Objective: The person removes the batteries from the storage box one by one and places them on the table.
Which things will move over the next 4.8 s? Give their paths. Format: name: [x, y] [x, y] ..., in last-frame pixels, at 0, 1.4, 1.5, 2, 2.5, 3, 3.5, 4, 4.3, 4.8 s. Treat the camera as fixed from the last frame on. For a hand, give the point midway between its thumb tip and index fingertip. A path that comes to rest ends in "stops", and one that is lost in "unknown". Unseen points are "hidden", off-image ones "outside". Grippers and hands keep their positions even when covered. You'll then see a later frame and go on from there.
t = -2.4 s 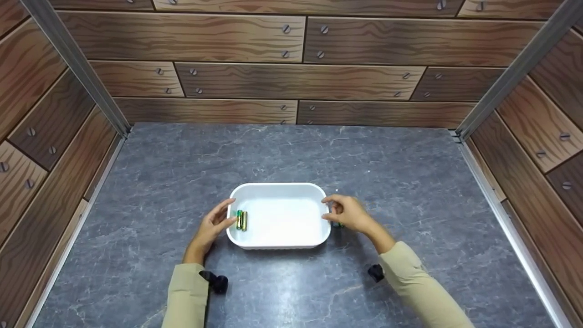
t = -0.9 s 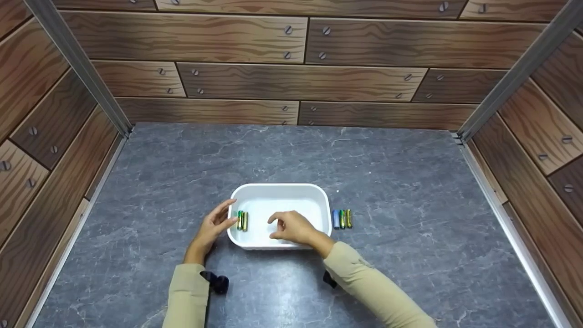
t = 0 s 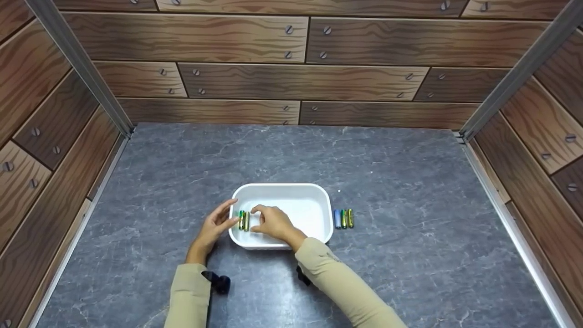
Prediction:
gold and black battery: [247, 220] [247, 221] [247, 221] [250, 220] [252, 218] [257, 217] [266, 217] [278, 217] [286, 216] [299, 213]
right hand: [261, 224] [256, 227] [256, 227] [259, 225] [260, 222] [265, 221] [273, 223] [285, 221] [292, 220] [305, 217]

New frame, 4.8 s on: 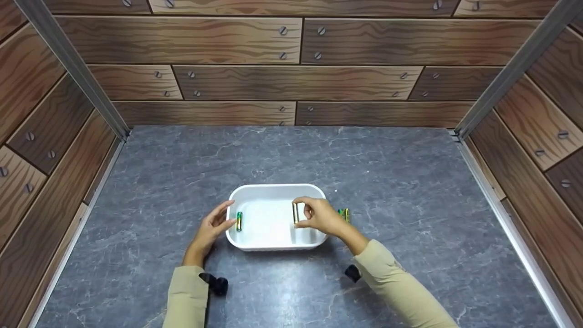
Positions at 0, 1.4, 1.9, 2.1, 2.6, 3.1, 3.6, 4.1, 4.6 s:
gold and black battery: [296, 213] [332, 207] [343, 206] [346, 207] [351, 212] [353, 216] stops
right hand: [302, 218] [337, 212] [347, 211] [350, 212] [356, 216] [358, 220] [359, 219] [356, 214] [342, 212]

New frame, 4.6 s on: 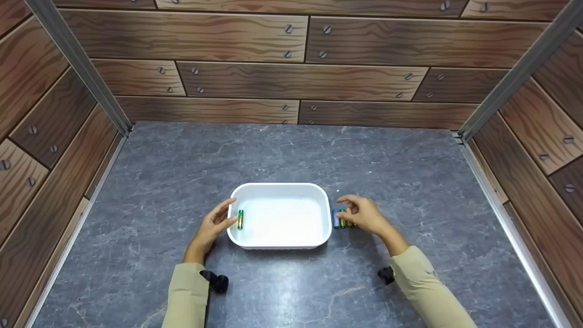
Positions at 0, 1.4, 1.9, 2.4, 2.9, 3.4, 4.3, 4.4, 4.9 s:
right hand: [344, 212] [289, 226] [272, 230] [257, 226] [251, 221] stops

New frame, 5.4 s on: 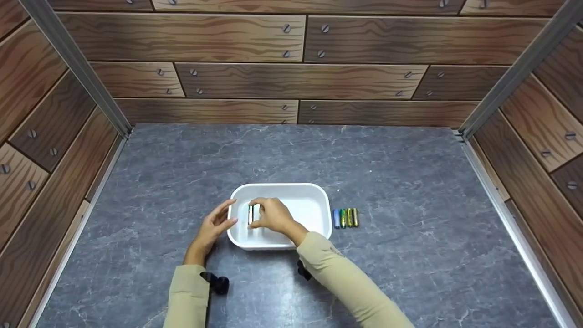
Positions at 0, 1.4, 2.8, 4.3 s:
green and gold battery: [251, 214] [274, 210] [309, 208] [348, 212]
right hand: [259, 219] [280, 214] [314, 213] [353, 216]

